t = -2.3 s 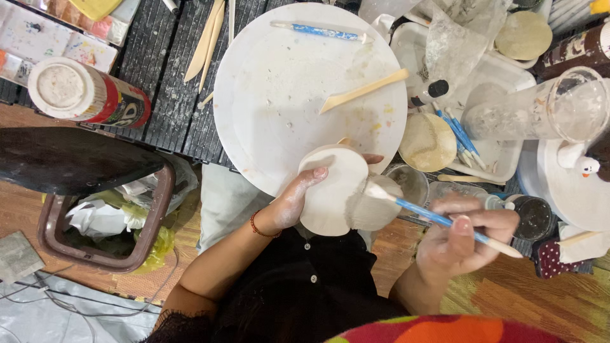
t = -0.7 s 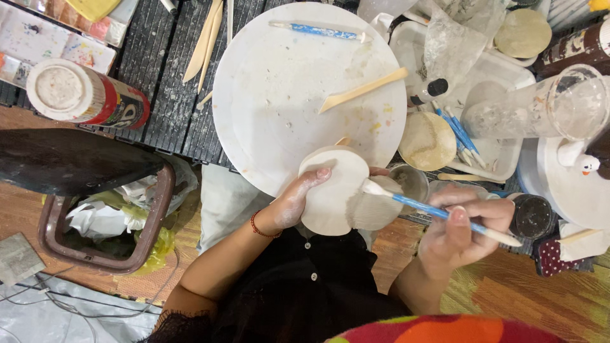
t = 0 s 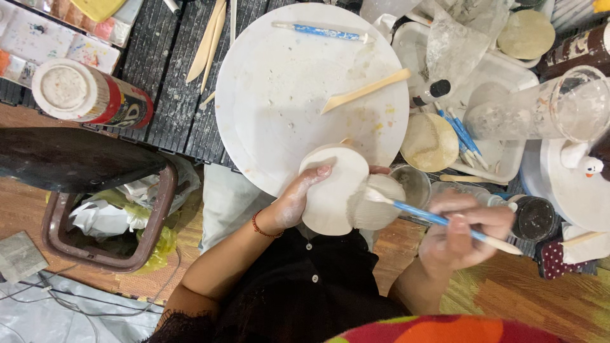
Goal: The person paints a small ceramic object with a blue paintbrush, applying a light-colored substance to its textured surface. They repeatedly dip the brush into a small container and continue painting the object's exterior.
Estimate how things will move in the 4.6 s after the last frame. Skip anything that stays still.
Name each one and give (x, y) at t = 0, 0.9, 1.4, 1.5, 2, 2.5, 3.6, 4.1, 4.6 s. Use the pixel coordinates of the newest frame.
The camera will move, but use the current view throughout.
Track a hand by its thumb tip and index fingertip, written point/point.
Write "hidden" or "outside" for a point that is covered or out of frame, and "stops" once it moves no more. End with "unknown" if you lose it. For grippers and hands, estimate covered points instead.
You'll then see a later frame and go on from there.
ceramic dish with blue inside and textured disc: (347, 191) (350, 190) (348, 189) (348, 189) (349, 190) (348, 189) (344, 193) (335, 221) (334, 212)
long blue paintbrush with cream tips: (440, 221) (457, 216) (442, 215) (451, 213) (451, 226) (460, 218) (481, 227) (466, 237) (465, 232)
left hand: (333, 164)/(379, 169) (331, 167)/(354, 164) (326, 166)/(348, 164) (327, 166)/(348, 163) (327, 165)/(349, 163) (328, 167)/(350, 163) (343, 196)/(357, 166) (342, 227)/(358, 210) (332, 221)/(339, 210)
right hand: (460, 214)/(470, 214) (478, 214)/(484, 212) (461, 216)/(469, 213) (474, 208)/(479, 207) (474, 227)/(479, 221) (484, 208)/(485, 209) (511, 225)/(505, 225) (503, 243)/(482, 230) (475, 253)/(481, 223)

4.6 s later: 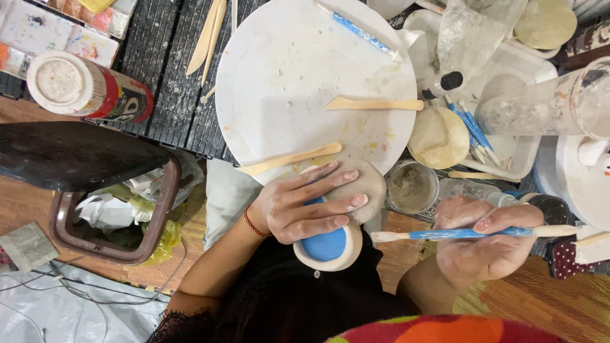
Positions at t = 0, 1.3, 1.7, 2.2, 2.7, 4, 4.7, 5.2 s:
ceramic dish with blue inside and textured disc: (335, 212) (339, 207) (340, 206) (340, 206) (339, 208) (309, 195) (211, 184) (221, 195)
long blue paintbrush with cream tips: (473, 233) (393, 272) (387, 269) (391, 270) (453, 219) (472, 209) (379, 172) (374, 134)
wooden clay modeling knife: (290, 158) (290, 158) (290, 158) (290, 158) (290, 158) (290, 158) (290, 158) (295, 137)
left hand: (333, 220)/(340, 211) (344, 217)/(344, 213) (341, 218)/(345, 212) (341, 218)/(347, 211) (340, 219)/(345, 213) (320, 216)/(335, 213) (239, 197)/(253, 191) (250, 207)/(262, 205)
right hand: (484, 257)/(490, 224) (398, 269)/(403, 270) (393, 271)/(398, 267) (398, 271)/(408, 275) (491, 225)/(462, 214) (513, 212)/(483, 206) (321, 207)/(348, 197) (318, 152)/(347, 164)

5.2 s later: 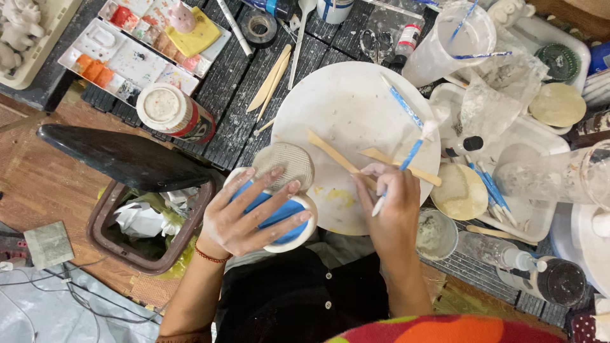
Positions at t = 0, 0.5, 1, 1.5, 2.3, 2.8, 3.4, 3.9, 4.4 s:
ceramic dish with blue inside and textured disc: (274, 197) (270, 199) (265, 203) (297, 217) (358, 226) (356, 225) (375, 212) (457, 150) (457, 150)
long blue paintbrush with cream tips: (404, 167) (419, 181) (449, 216) (457, 213) (491, 204) (491, 202) (469, 204) (434, 223) (438, 224)
wooden clay modeling knife: (341, 159) (351, 170) (365, 198) (380, 191) (412, 170) (425, 165) (413, 142) stops
left hand: (294, 212)/(309, 208) (293, 210)/(308, 209) (288, 209)/(302, 211) (322, 228)/(332, 233) (358, 242)/(392, 241) (351, 272)/(390, 240) (383, 258)/(403, 218) (343, 210)/(357, 169) (324, 202)/(342, 167)
right hand: (354, 177)/(380, 188) (369, 188)/(394, 201) (394, 217)/(423, 236) (406, 212)/(427, 236) (431, 192)/(451, 218) (428, 188)/(448, 209) (416, 203)/(439, 216) (361, 246)/(404, 233) (372, 239)/(410, 236)

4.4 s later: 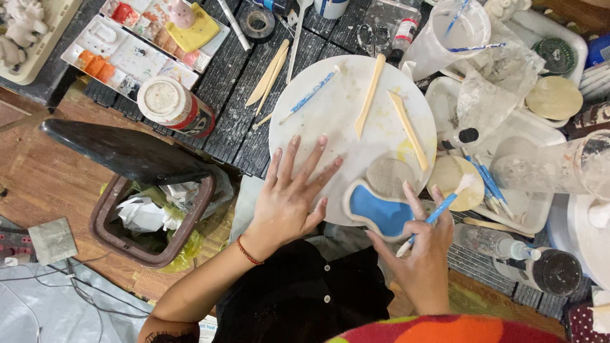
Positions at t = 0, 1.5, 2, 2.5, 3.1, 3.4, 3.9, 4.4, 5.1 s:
long blue paintbrush with cream tips: (436, 215) (425, 210) (419, 212) (416, 209) (390, 208) (400, 212) (482, 253) (488, 288) (473, 281)
thin blue clay-stained tool: (311, 93) (316, 165) (324, 158) (318, 154) (357, 187) (377, 190) (438, 226) (449, 261) (452, 264)
left hand: (323, 196)/(340, 161) (321, 189)/(325, 175) (326, 180)/(331, 166) (325, 163)/(335, 139) (350, 193)/(353, 145) (370, 199)/(364, 141) (378, 209)/(390, 173) (440, 254)/(452, 234) (433, 243)/(449, 235)
right hand: (371, 232)/(409, 228) (391, 215)/(403, 216) (389, 216)/(398, 219) (383, 212)/(391, 214) (344, 229)/(369, 218) (355, 219)/(381, 231) (425, 240)/(451, 259) (431, 277)/(456, 294) (437, 280)/(452, 297)

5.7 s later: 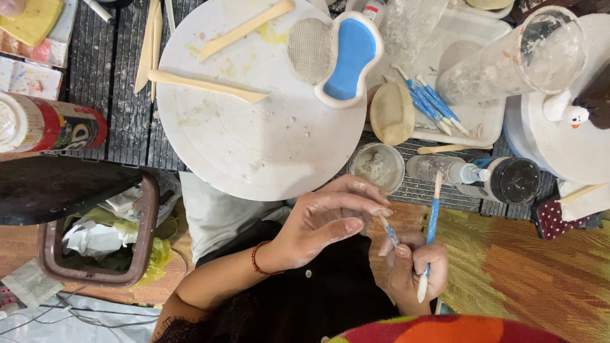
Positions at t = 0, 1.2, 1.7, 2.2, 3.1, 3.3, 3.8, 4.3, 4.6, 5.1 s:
long blue paintbrush with cream tips: (431, 236) (462, 242) (451, 232) (450, 235) (444, 231) (446, 233) stops
thin blue clay-stained tool: (395, 242) (403, 230) (401, 223) (401, 221) (404, 219) (404, 220) (406, 225) (405, 227) (406, 229) (405, 233)
left hand: (358, 227)/(379, 214) (353, 207)/(380, 192) (353, 210)/(383, 195) (356, 212)/(384, 193) (354, 212)/(385, 194) (351, 210)/(384, 193) (354, 210)/(385, 203) stops
right hand: (400, 247)/(415, 258) (393, 231)/(420, 247) (396, 220)/(414, 237) (394, 219)/(413, 236) (401, 221)/(415, 239) (402, 221)/(418, 239) (404, 230)/(421, 245) (406, 234)/(421, 251) (408, 239)/(422, 254) (409, 239)/(425, 252)

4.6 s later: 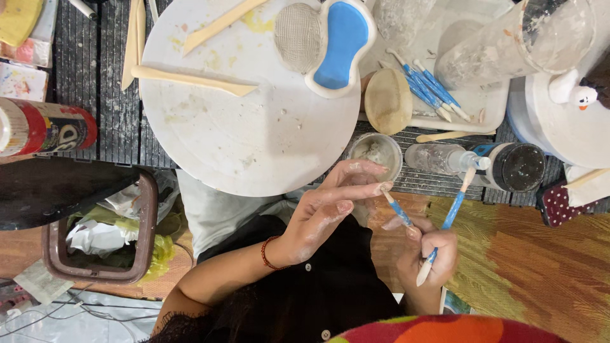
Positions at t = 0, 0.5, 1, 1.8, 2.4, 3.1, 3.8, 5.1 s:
long blue paintbrush with cream tips: (446, 226) (450, 225) (461, 226) (478, 232) (466, 228) (483, 239) (483, 233) (485, 232)
thin blue clay-stained tool: (406, 220) (406, 223) (405, 218) (411, 216) (413, 218) (428, 227) (432, 217) (434, 211)
left hand: (346, 204)/(380, 198) (345, 203)/(381, 196) (346, 203)/(381, 191) (345, 197)/(380, 183) (347, 198)/(383, 186) (377, 223)/(377, 190) (379, 168)/(385, 153) (370, 167)/(373, 156)
right hand: (408, 230)/(424, 246) (410, 230)/(426, 243) (407, 225)/(429, 235) (429, 225)/(452, 245) (433, 225)/(442, 243) (448, 235)/(460, 252) (450, 226)/(456, 245) (448, 222)/(460, 235)

